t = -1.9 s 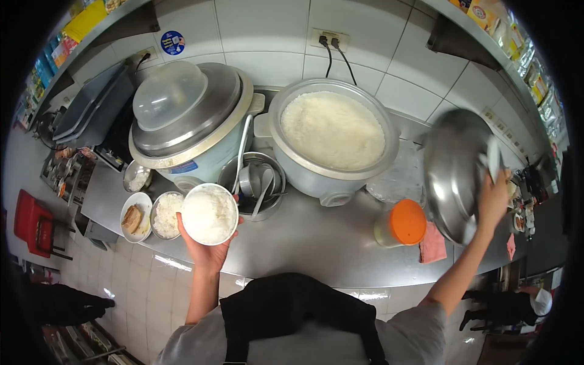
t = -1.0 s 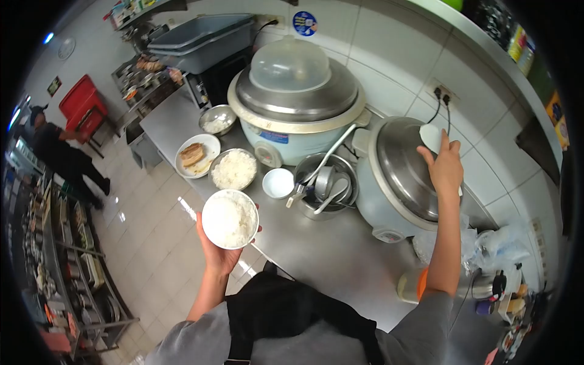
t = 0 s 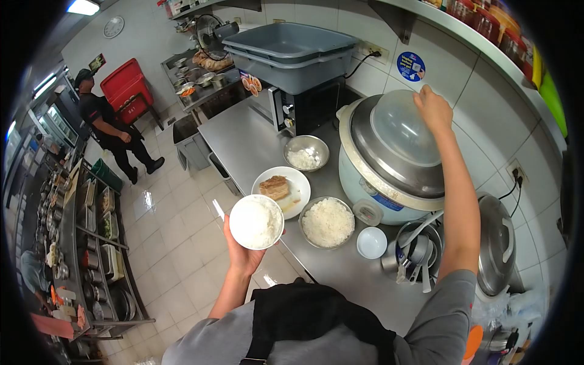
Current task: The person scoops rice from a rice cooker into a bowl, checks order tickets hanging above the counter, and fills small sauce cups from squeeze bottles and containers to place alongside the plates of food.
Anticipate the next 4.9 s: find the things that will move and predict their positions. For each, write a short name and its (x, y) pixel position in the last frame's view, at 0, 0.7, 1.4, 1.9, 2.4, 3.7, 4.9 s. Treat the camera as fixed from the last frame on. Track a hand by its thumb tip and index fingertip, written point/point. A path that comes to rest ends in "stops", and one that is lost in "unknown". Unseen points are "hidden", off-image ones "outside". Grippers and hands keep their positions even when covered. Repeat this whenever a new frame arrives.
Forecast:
white bowl of rice: (256, 222) (305, 197) (275, 208) (284, 212) (289, 219) outside hidden
translucent plastic bowl cover: (406, 126) (501, 227) (507, 231) stops
large steel rice cooker lid: (397, 148) (397, 148) (422, 118) (410, 141) (407, 144) hidden hidden
left hand: (224, 214)/(262, 203) (286, 178)/(321, 182) (251, 195)/(283, 193) (263, 195)/(295, 194) (269, 200)/(299, 202) outside unknown
right hand: (414, 95)/(423, 93) (520, 209)/(525, 216) (447, 98)/(456, 109) (423, 116)/(432, 125) (410, 135)/(429, 129) unknown

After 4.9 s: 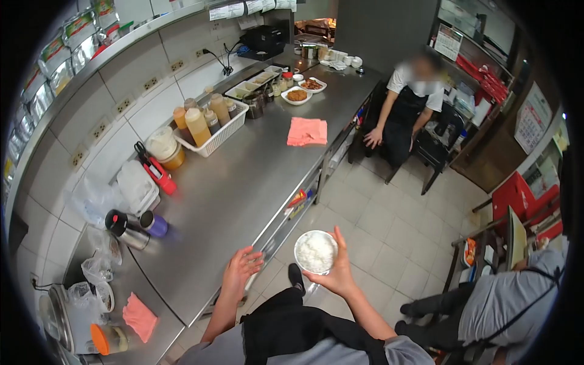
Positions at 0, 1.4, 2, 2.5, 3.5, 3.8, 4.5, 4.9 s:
white bowl of rice: (316, 252) (326, 98) stops
pink cloth: (308, 131) (308, 131) (308, 131) (308, 128) (307, 125) (305, 136) (306, 133) (318, 102)
left hand: (240, 251)/(253, 249) (332, 150)/(331, 153) (321, 136)/(320, 139) (335, 129)/(329, 129) (318, 123)/(302, 124) (325, 134)/(305, 133) (325, 131)/(306, 131) (308, 65)/(296, 62)
right hand: (305, 274)/(337, 228) (322, 101)/(335, 84) (323, 106)/(316, 95) (305, 137)/(297, 126) (322, 72)/(318, 72) (307, 37)/(303, 35) (303, 3)/(301, 6) (287, 5)/(281, 8)

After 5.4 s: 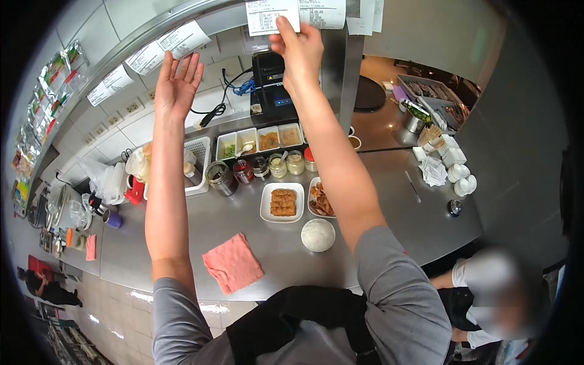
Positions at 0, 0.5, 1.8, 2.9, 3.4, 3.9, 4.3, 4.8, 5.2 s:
paper order ticket: (184, 39) (214, 37) (224, 24) (224, 30) (225, 28) stops
paper order ticket: (145, 57) (145, 57) (176, 44) (178, 42) (178, 42) (175, 45) (176, 56) (267, 177) (275, 190)
left hand: (171, 54)/(182, 53) (209, 51)/(207, 55) (174, 44)/(176, 49) (217, 49)/(215, 51) (219, 44)/(216, 46) (189, 53)/(190, 58) (168, 55)/(176, 56) (163, 128)/(165, 123) (243, 197)/(247, 192)
right hand: (280, 21)/(291, 24) (307, 116)/(312, 109) (350, 156)/(353, 150) (272, 33)/(273, 38) (271, 28)/(274, 33) (270, 81)/(271, 76) (285, 111)/(285, 100) (253, 136)/(255, 124) (281, 198)/(274, 185)

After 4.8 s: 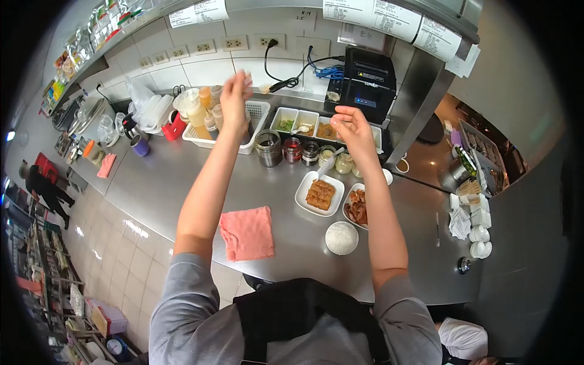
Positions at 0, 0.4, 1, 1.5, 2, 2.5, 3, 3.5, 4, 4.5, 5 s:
pink cloth: (247, 234) (247, 234) (247, 234) (247, 234) (247, 234) (247, 234) (247, 234) (247, 234) (247, 234) (247, 234) (224, 226)
paper order ticket: (327, 165) (318, 180) (310, 130) (310, 73) outside outside stops
paper order ticket: (211, 10) (211, 10) (211, 10) (211, 10) (211, 13) (248, 4) stops
paper order ticket: (182, 17) (182, 17) (182, 17) (182, 17) (182, 17) (182, 17) (182, 17) (189, 17) (204, 9) (211, 10) (211, 10)
small white sauce cup: (384, 176) (384, 176) (384, 176) (384, 176) (384, 176) (384, 176) (384, 176) (384, 176) (384, 176) (380, 173) (327, 173)
left hand: (240, 75)/(242, 73) (286, 174)/(292, 171) (304, 134)/(302, 126) (304, 67)/(313, 60) (219, 17)/(219, 21) (243, 8)/(246, 18) (198, 29)/(196, 33) (191, 22)/(190, 27) (206, 11)/(209, 12) (285, 166)/(284, 160) (253, 225)/(253, 209)
right hand: (331, 121)/(335, 111) (322, 190)/(319, 175) (330, 129)/(335, 115) (309, 73)/(318, 68) outside/(301, 6) (303, 2)/outside (375, 130)/(379, 121) (425, 170)/(426, 164) (423, 175)/(425, 168) (371, 178)/(380, 171) (319, 185)/(330, 166)

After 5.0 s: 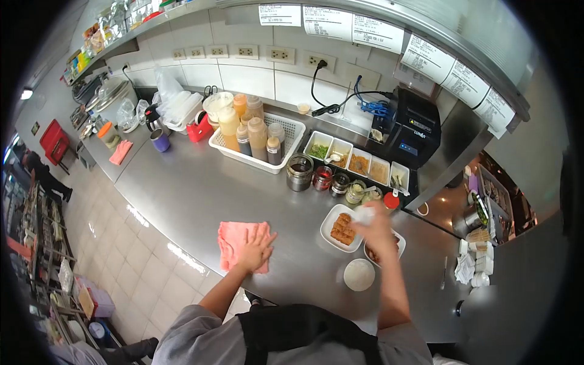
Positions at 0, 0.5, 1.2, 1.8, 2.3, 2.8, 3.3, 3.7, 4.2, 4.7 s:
pink cloth: (244, 246) (192, 232) stops
small white sauce cup: (363, 215) (243, 225) (267, 228) stops
small white sauce cup: (363, 217) (243, 227) stops
squeeze bottle of dark sauce: (276, 132) (276, 132) (276, 132) (281, 124) (276, 164) (281, 238) (286, 232) (287, 232) (286, 232) (281, 236)
left hand: (273, 249)/(275, 233) (217, 232)/(214, 214) (232, 179)/(231, 161) (188, 214)/(190, 205) (204, 225)/(208, 214) (203, 235)/(204, 223) unknown
right hand: (352, 225)/(365, 208) (241, 236)/(243, 214) (258, 161)/(273, 144) (271, 130)/(290, 121) (264, 177)/(287, 155) (284, 251)/(285, 226) (290, 232)/(283, 220) (290, 231)/(284, 219) (291, 232)/(284, 219) (277, 252)/(287, 227)

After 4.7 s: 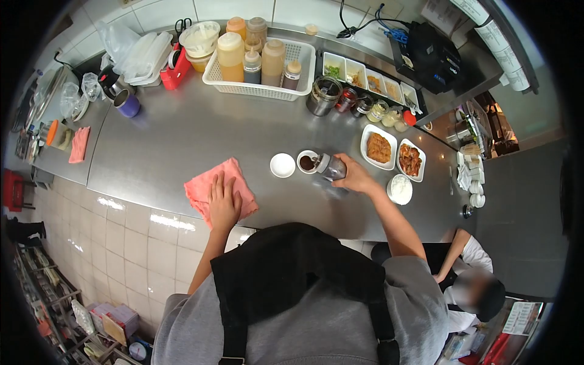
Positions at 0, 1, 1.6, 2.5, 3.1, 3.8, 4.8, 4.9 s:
squeeze bottle of dark sauce: (332, 168) (347, 165) (337, 161) (342, 164) (341, 166) (345, 160) (335, 158) (329, 163)
right hand: (334, 185)/(335, 157) (335, 173)/(349, 157) (335, 175)/(345, 149) (352, 172)/(343, 153) (351, 176)/(343, 156) (335, 177)/(345, 152) (328, 171)/(340, 148) (335, 177)/(337, 151)

